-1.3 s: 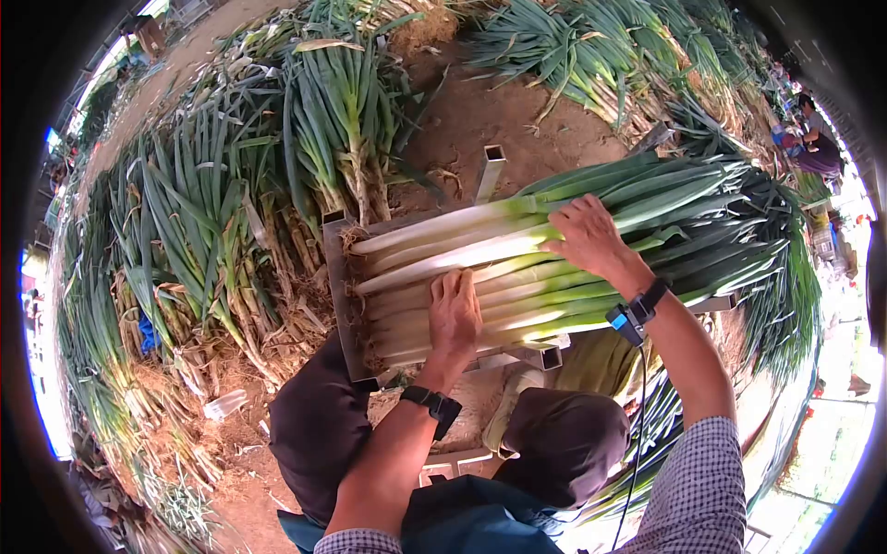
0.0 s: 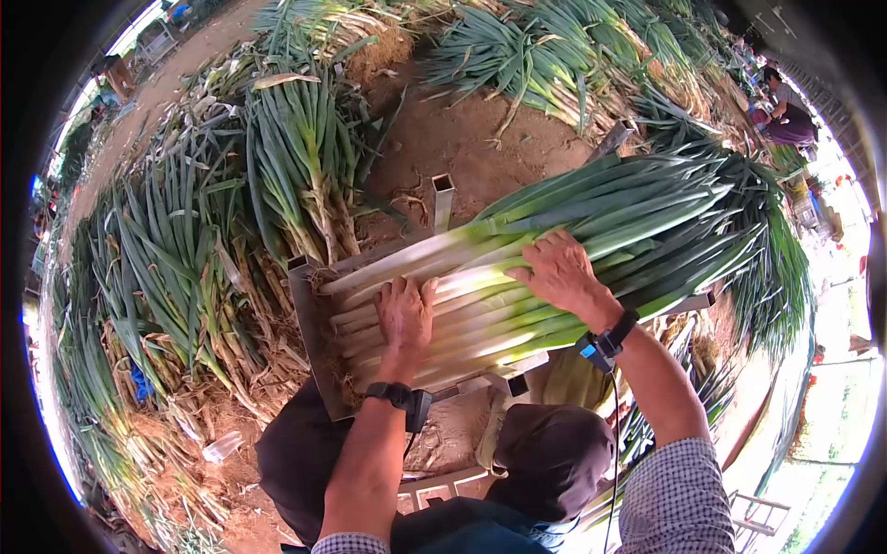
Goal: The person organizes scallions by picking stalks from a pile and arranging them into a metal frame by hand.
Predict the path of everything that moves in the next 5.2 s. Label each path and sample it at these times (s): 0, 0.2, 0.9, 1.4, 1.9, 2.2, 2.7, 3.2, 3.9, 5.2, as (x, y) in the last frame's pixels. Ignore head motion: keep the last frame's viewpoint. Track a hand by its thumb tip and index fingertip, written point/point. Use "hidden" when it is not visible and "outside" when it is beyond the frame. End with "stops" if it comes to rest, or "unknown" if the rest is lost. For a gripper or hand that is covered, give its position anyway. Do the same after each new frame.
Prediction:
long scallion with white stalk: (510, 269) (500, 263) (511, 264) (479, 271) (479, 271) (479, 271) hidden hidden hidden hidden
long scallion with white stalk: (488, 230) (488, 230) (488, 230) (473, 226) (483, 247) (483, 244) hidden hidden hidden hidden
slender scallion with bushy roots: hidden hidden hidden hidden hidden hidden hidden (623, 496) (616, 504) (656, 365)
left hand: (432, 282)/(417, 288) (432, 281)/(418, 284) (425, 286)/(417, 293) (424, 283)/(418, 290) (420, 289)/(412, 287) (423, 272)/(407, 267) (409, 273)/(405, 276) (399, 260)/(387, 253) (402, 275)/(389, 257) (423, 286)/(411, 266)
right hand: (514, 272)/(537, 264) (508, 251)/(529, 248) (526, 248)/(527, 247) (494, 230)/(471, 205) (487, 251)/(500, 240) (489, 254)/(504, 244) (513, 243)/(516, 220) (663, 515)/(659, 516) (597, 511)/(592, 515) (661, 359)/(656, 364)

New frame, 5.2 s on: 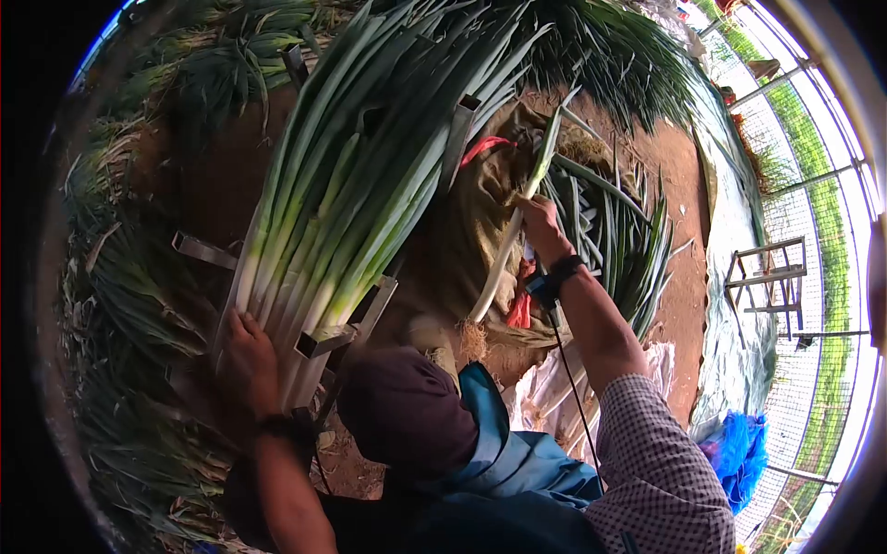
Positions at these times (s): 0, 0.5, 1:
slender scallion with bushy roots: (525, 204) (509, 194) (509, 194)
right hand: (516, 196)/(516, 204) (667, 335)/(663, 333) (587, 398)/(593, 401)

